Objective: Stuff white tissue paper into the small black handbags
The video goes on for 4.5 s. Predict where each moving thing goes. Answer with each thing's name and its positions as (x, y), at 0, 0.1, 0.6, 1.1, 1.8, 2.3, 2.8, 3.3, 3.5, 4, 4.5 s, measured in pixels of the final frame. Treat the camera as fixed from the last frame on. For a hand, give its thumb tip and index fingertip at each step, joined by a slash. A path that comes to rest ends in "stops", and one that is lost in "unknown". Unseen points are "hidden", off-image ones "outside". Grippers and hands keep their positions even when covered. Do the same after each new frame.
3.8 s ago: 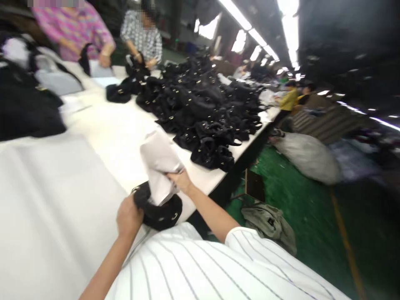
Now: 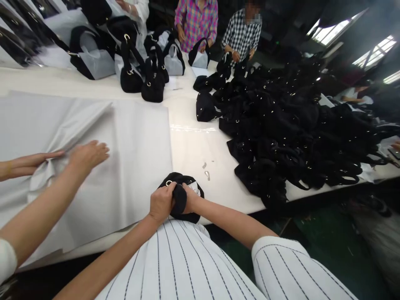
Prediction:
small black handbag: (181, 197) (181, 196) (181, 195) (182, 198) (178, 195) (179, 202) (179, 199) (183, 199) (187, 197) (186, 196) (205, 190)
crumpled white tissue paper: hidden (194, 189) (197, 192) hidden hidden (185, 192) (176, 195) (184, 191) (190, 187) stops
left hand: (175, 191)/(176, 185) (171, 193)/(174, 186) (169, 196)/(173, 189) (171, 189)/(170, 180) (173, 192)/(173, 188) (164, 196)/(163, 191) (163, 193)/(160, 190) (170, 203)/(167, 207) (180, 203)/(187, 195) (181, 191)/(189, 187) unknown

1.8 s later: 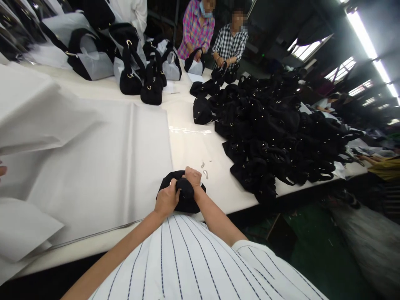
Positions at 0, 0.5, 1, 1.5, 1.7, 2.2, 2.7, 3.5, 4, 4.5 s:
small black handbag: (181, 192) (183, 197) (182, 195) (187, 195) (190, 192) (189, 192) (208, 184) (195, 180) (188, 184) (196, 183)
crumpled white tissue paper: hidden (188, 188) (179, 191) (187, 187) (193, 183) (192, 183) (193, 181) (196, 179) (192, 175) (202, 176)
left hand: (177, 188)/(177, 184) (169, 192)/(168, 187) (168, 189)/(166, 186) (176, 198)/(173, 201) (186, 197)/(191, 190) (185, 187)/(191, 184) unknown
right hand: (185, 174)/(186, 173) (193, 188)/(196, 182) (180, 190)/(178, 188) (192, 189)/(193, 187) (199, 187)/(201, 178) (193, 175)/(196, 175) (196, 179)/(203, 180) (205, 167)/(203, 174) (199, 169)/(199, 174) (209, 170)/(210, 177)

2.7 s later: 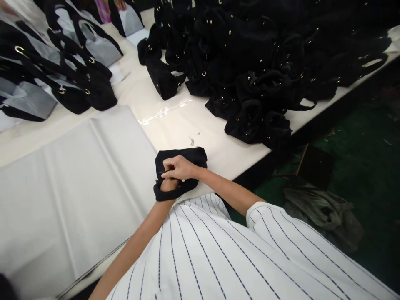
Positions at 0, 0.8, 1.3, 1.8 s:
small black handbag: (181, 172) (172, 172) (172, 175) (180, 170)
crumpled white tissue paper: (175, 171) (173, 169) (171, 165) (184, 160)
right hand: (163, 174)/(173, 171) (173, 154)/(178, 160) (179, 154)/(182, 159) (191, 149)/(195, 156)

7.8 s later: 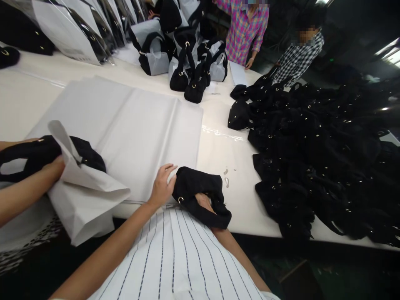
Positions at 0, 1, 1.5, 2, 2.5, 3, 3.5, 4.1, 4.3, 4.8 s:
small black handbag: (199, 193) (192, 191) (193, 194) (196, 191) (192, 184) (201, 180) (214, 187) (199, 200) (199, 201) (198, 198)
crumpled white tissue paper: hidden (198, 188) (197, 187) (198, 184) (193, 181) (209, 185) (228, 190) (211, 202) (206, 200) (199, 192)
left hand: (176, 175)/(178, 167) (193, 177)/(192, 174) (191, 182)/(190, 178) (195, 188)/(196, 180) (186, 179)/(186, 172) (191, 190)/(197, 183) (183, 181)/(180, 177) (180, 188)/(178, 192) (174, 191)/(168, 187) (182, 198)/(184, 186)
right hand: (195, 199)/(188, 196) (200, 197)/(207, 197) (198, 194)/(204, 187) (198, 189)/(200, 187) (201, 187)/(199, 187) (208, 172)/(202, 166) (210, 201)/(210, 199) (192, 208)/(197, 213) (189, 207)/(186, 209) (205, 201)/(199, 193)

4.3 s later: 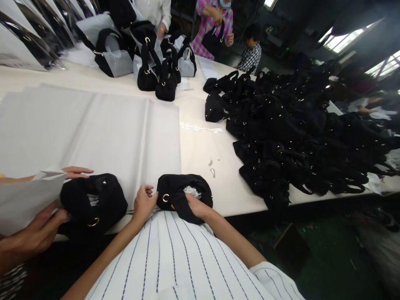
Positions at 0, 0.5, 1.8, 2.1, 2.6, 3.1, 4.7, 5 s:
small black handbag: (184, 195) (185, 192) (182, 192) (180, 193) (175, 193) (172, 192) (184, 179) (183, 178)
crumpled white tissue paper: (191, 192) (184, 186) (177, 189) hidden hidden hidden (187, 178) (187, 175)
left hand: (160, 192)/(154, 190) (169, 197)/(170, 184) (167, 189)/(165, 186) (165, 192)/(169, 187) (150, 197)/(157, 181) (158, 191)/(158, 178) (186, 178)/(189, 171) (188, 175)/(186, 171)
right hand: (175, 202)/(173, 205) (192, 194)/(185, 188) (181, 193)/(173, 188) (174, 197)/(172, 196) (172, 193)/(164, 191) (172, 196)/(162, 191) (190, 182)/(195, 180) (186, 176)/(192, 178)

